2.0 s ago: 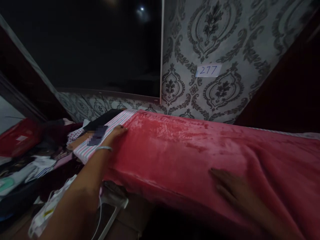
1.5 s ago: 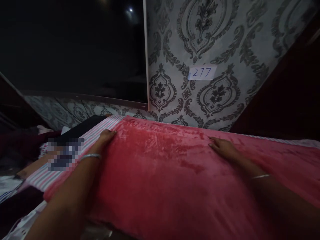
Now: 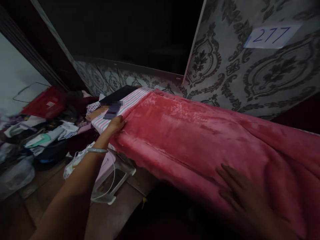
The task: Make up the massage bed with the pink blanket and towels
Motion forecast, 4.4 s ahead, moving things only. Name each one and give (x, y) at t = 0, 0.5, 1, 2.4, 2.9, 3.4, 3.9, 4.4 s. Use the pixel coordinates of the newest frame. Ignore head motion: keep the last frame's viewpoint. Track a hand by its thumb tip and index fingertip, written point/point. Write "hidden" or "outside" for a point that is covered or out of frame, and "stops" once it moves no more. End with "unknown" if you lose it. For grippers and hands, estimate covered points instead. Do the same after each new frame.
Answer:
pink plush blanket: (222, 143) (234, 151) (242, 156) (232, 142) (244, 146) (263, 151) (228, 142) (218, 140)
left hand: (125, 121)/(123, 120) (123, 122)/(122, 114) (154, 119)/(154, 108) unknown
right hand: (225, 191)/(217, 171) (238, 187)/(224, 168) (236, 186)/(222, 168) unknown

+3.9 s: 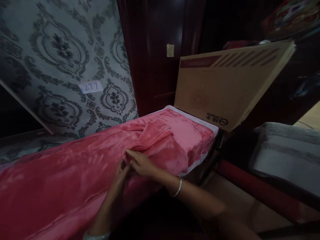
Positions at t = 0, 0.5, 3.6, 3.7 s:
pink plush blanket: (98, 163) (101, 164) (121, 154) (120, 156)
left hand: (131, 162)/(129, 155) (140, 162)/(137, 167) (187, 149)/(194, 145) (187, 153)/(196, 149)
right hand: (130, 162)/(120, 152) (169, 131)/(163, 126) unknown

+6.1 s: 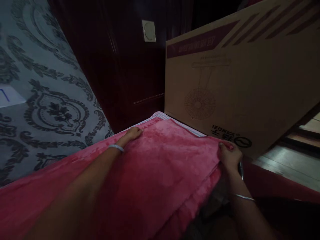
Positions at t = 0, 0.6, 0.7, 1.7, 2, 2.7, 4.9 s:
pink plush blanket: (118, 190) (128, 185) (130, 181) (140, 180) (109, 199) (96, 210) (70, 236)
right hand: (220, 144)/(221, 143) (217, 143)/(219, 142) (217, 143)/(218, 142) (214, 139)/(215, 139) (216, 141)/(216, 140) (219, 144)/(220, 143) unknown

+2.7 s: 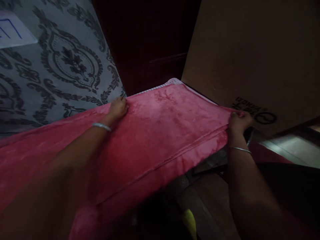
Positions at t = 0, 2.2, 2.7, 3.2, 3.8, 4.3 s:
pink plush blanket: (115, 150) (97, 163) (74, 174) (66, 175) (50, 186) (61, 176)
left hand: (128, 106)/(127, 105) (90, 202)/(101, 187) (88, 201)/(96, 189) unknown

